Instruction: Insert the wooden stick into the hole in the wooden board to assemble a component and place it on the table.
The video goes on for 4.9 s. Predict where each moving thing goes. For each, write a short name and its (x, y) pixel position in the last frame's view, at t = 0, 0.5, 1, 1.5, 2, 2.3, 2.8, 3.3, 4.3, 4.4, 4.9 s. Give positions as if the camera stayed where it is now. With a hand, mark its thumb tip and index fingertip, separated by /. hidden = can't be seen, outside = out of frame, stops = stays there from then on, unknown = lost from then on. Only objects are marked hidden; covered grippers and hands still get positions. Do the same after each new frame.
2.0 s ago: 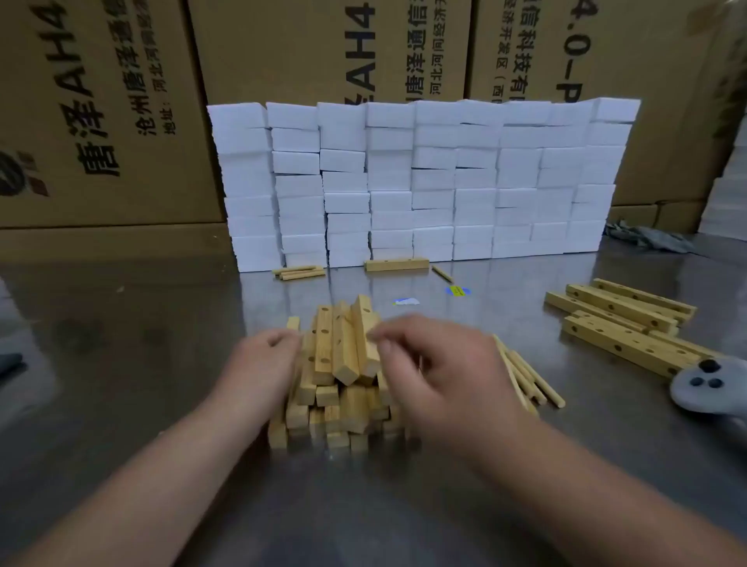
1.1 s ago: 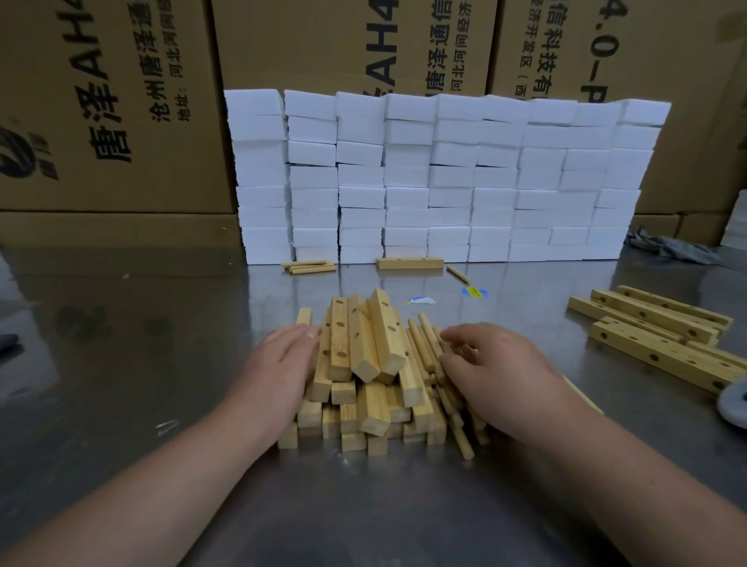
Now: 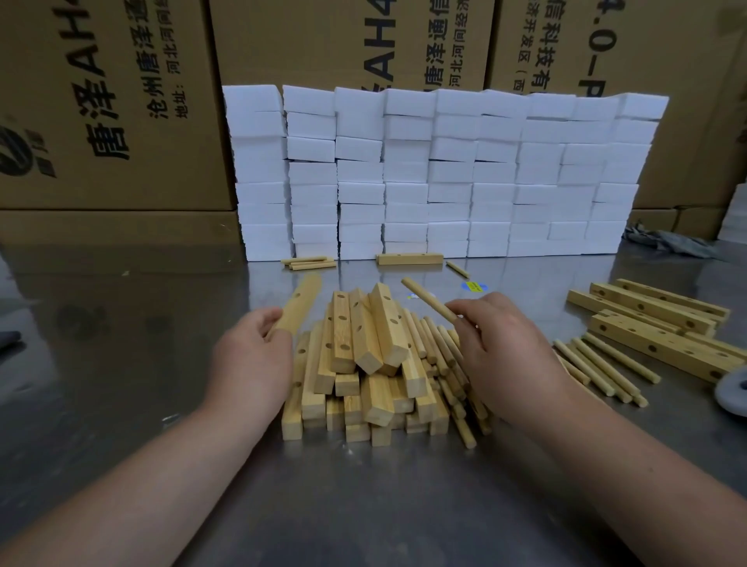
wooden bar with holes: (292, 316) (335, 288) (343, 296) (350, 302) (358, 297) (367, 295) (375, 292) (328, 270) (310, 277) (313, 278) (294, 274)
round wooden stick: (434, 303) (408, 307) (412, 297) (423, 291) (434, 288) (439, 286) (443, 281) (405, 247) (370, 250) (373, 252) (352, 246)
left hand: (275, 326)/(279, 302) (322, 313)/(324, 284) (322, 331)/(327, 290) (337, 324)/(340, 287) (343, 326)/(355, 290) (343, 331)/(359, 286) (373, 342)/(372, 291) (313, 305)/(327, 268) (307, 304)/(312, 285) (311, 306)/(316, 287) (292, 302)/(293, 282)
right hand: (456, 309)/(437, 303) (439, 317)/(414, 311) (444, 309)/(426, 281) (452, 302)/(434, 278) (444, 305)/(431, 278) (454, 302)/(432, 274) (469, 280)/(443, 308) (484, 292)/(464, 305) (466, 372)/(460, 356) (465, 369)/(463, 361) (463, 338)/(441, 330)

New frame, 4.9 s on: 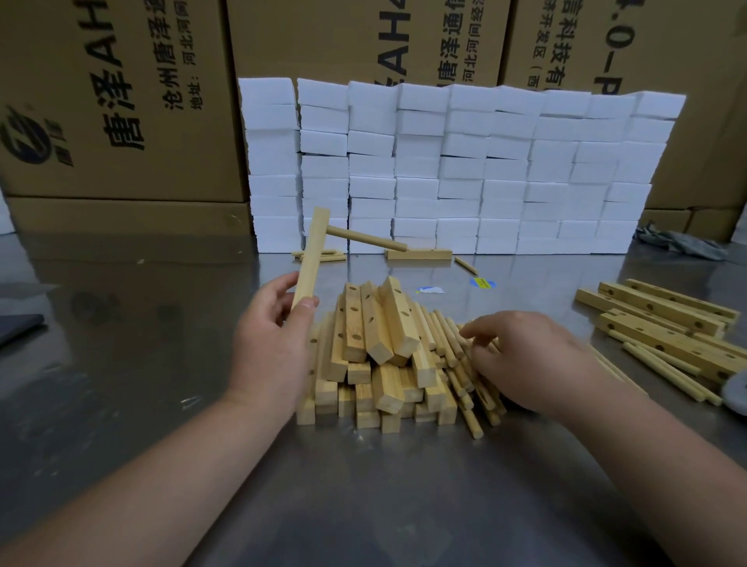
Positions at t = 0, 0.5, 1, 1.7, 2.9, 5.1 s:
wooden bar with holes: (309, 265) (303, 263) (325, 276) (313, 263) (347, 270) (358, 264)
round wooden stick: (366, 238) (358, 238) (382, 251) (375, 237) (424, 226) (440, 228)
round wooden stick: hidden hidden hidden (483, 300) (411, 291) (475, 282)
left hand: (307, 292)/(309, 272) (298, 298)/(300, 271) (319, 309)/(324, 288) (308, 296)/(316, 272) (331, 309)/(342, 255) (355, 303)/(368, 266)
right hand: (473, 332)/(450, 323) (467, 343)/(441, 322) (474, 362)/(440, 323) (525, 278)/(510, 265) (476, 292)/(456, 268) (462, 301)/(429, 265)

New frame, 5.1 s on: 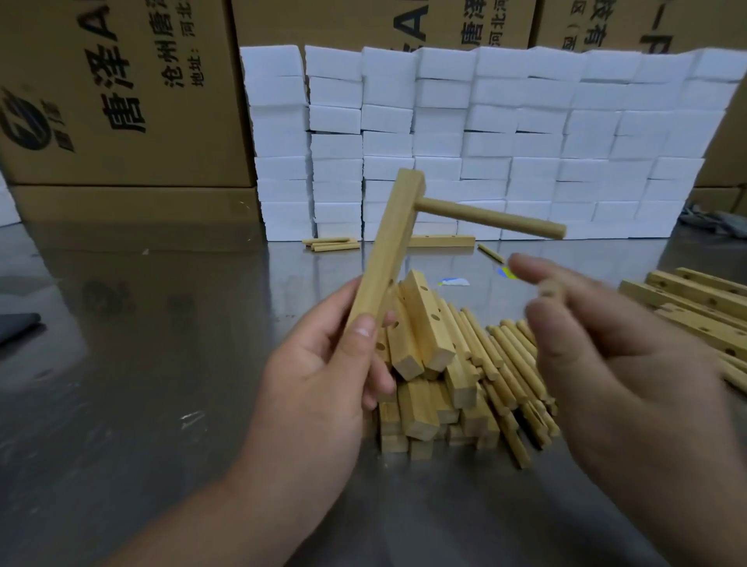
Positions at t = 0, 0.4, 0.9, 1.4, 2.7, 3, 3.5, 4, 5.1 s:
wooden bar with holes: (384, 263) (412, 273) (423, 267) (424, 280) (338, 279) (341, 281) (340, 277) (334, 266) (346, 262)
round wooden stick: (490, 217) (534, 244) (547, 247) (554, 266) (415, 212) (420, 215) (418, 210) (406, 191) (425, 186)
round wooden stick: (549, 292) (470, 344) (486, 341) (482, 347) (414, 269) (417, 274) (416, 268) (409, 246) (425, 249)
round wooden stick: hidden hidden hidden hidden hidden hidden (514, 349) (423, 347) (413, 358)
left hand: (380, 311)/(397, 266) (390, 337)/(415, 274) (390, 339)/(408, 263) (407, 344)/(421, 285) (319, 321)/(353, 276) (314, 321)/(362, 277) (317, 314)/(365, 284) (319, 300)/(346, 270) (328, 302)/(356, 267)
right hand: (530, 319)/(479, 267) (445, 368)/(443, 292) (462, 370)/(470, 333) (473, 350)/(458, 320) (490, 339)/(468, 325) (491, 348)/(475, 337) (512, 330)/(490, 298) (494, 325)/(462, 313) (444, 382)/(406, 358)

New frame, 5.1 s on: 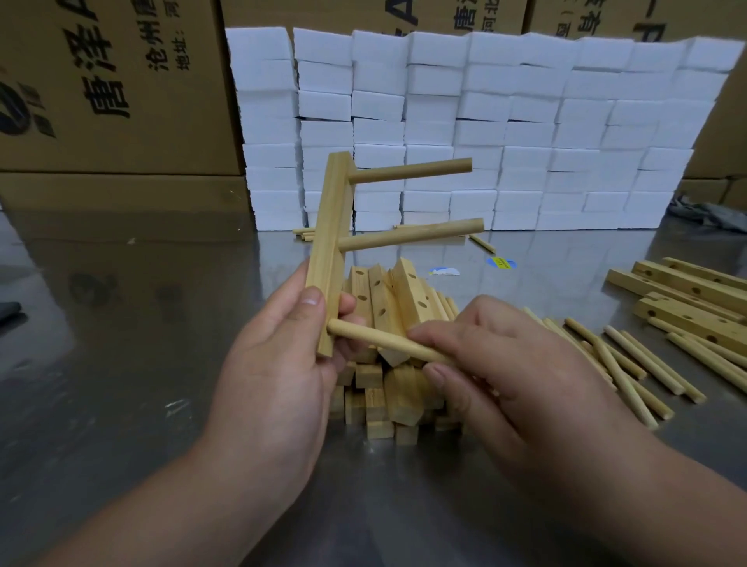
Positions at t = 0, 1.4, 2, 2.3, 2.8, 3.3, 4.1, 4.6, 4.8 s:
wooden bar with holes: (330, 248) (352, 246) (340, 256) (356, 259) (385, 256) (381, 263) (421, 323) (443, 299) (439, 301)
round wooden stick: (411, 171) (446, 154) (423, 168) (446, 177) (497, 188) (487, 199) (511, 203) (532, 207) (524, 213)
round wooden stick: (411, 235) (445, 234) (428, 231) (447, 246) (481, 273) (476, 274) (424, 222) (452, 209) (448, 214)
round wooden stick: (397, 344) (441, 346) (443, 337) (409, 371) (422, 380) (438, 383) (296, 261) (345, 223) (344, 223)
left hand: (312, 288)/(341, 254) (353, 309)/(383, 264) (339, 302)/(383, 274) (354, 332)/(384, 269) (402, 355)/(391, 255) (396, 326)/(402, 263) (341, 297)/(363, 354) (361, 306)/(361, 286) (354, 311)/(352, 290)
right hand: (427, 367)/(390, 344) (427, 382)/(440, 340) (445, 350)/(412, 264) (407, 387)/(384, 310) (411, 383)/(377, 331) (451, 363)/(410, 305) (495, 294)/(477, 257) (504, 277)/(493, 283) (496, 280)/(487, 279)

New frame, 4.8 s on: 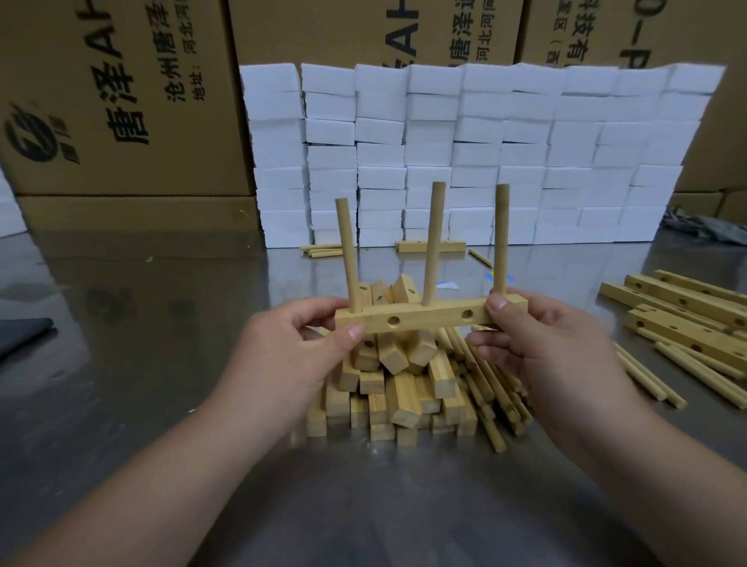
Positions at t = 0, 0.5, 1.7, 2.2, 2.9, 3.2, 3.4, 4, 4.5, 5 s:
wooden bar with holes: (430, 314) (343, 250) (351, 261) (347, 262) (347, 262) (347, 262) (347, 262) (347, 262) (347, 262) hidden
round wooden stick: (501, 240) (387, 171) (377, 232) stops
round wooden stick: (434, 243) (332, 190) (353, 234) stops
round wooden stick: (349, 255) (264, 222) (321, 237) (314, 238) stops
wooden bar with holes: (365, 325) (365, 325) (365, 325) (365, 325) (365, 325) (365, 325) (366, 323) (332, 313) (303, 307) (352, 307)
round wooden stick: hidden hidden hidden hidden hidden hidden hidden (483, 336) (489, 285) (452, 280)
left hand: (358, 324)/(356, 305) (289, 269)/(278, 256) (317, 263)/(311, 263) (294, 265)/(303, 269) (334, 300)/(346, 298) (370, 300)/(354, 268) (390, 323)/(365, 275) (328, 308)/(359, 290) (325, 304)/(321, 256) (360, 279)/(382, 237)
right hand: (486, 295)/(477, 294) (497, 299)/(491, 282) unknown

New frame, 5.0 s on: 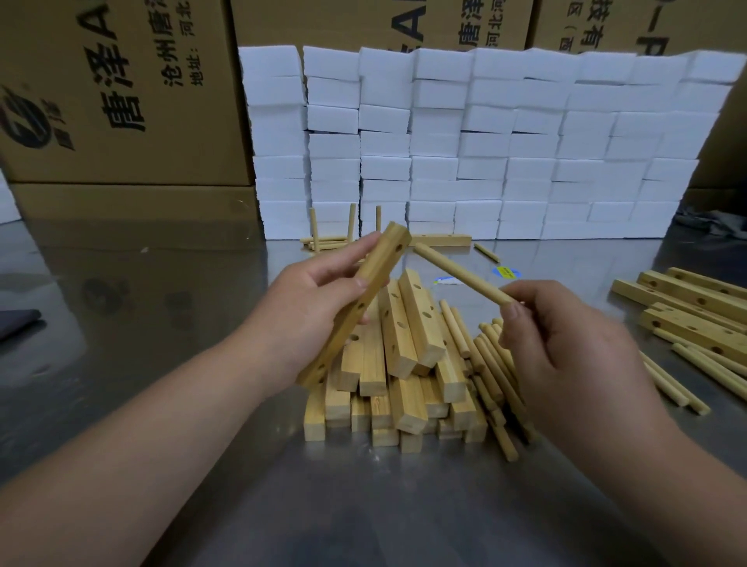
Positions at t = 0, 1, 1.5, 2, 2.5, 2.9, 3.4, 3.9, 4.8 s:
wooden bar with holes: (355, 304) (360, 316) (358, 318) (358, 318) (359, 319) (363, 324) (366, 327) (368, 330) (339, 292)
round wooden stick: (465, 276) (463, 278) (467, 279) (469, 279) (473, 286) (479, 285) (480, 292) (479, 300) (418, 228)
left hand: (364, 273)/(389, 228) (381, 279)/(407, 231) (379, 285)/(411, 239) (380, 285)/(412, 241) (382, 289)/(415, 242) (385, 291)/(421, 248) (388, 297)/(430, 253) (408, 292)/(440, 245) (357, 253)/(364, 221)
right hand: (499, 308)/(481, 301) (507, 309)/(479, 280) (516, 302)/(480, 276) (519, 308)/(480, 290) (505, 314)/(484, 307) (501, 307)/(482, 273) (492, 309)/(471, 289) (492, 313)/(460, 321) (511, 342)/(505, 345)

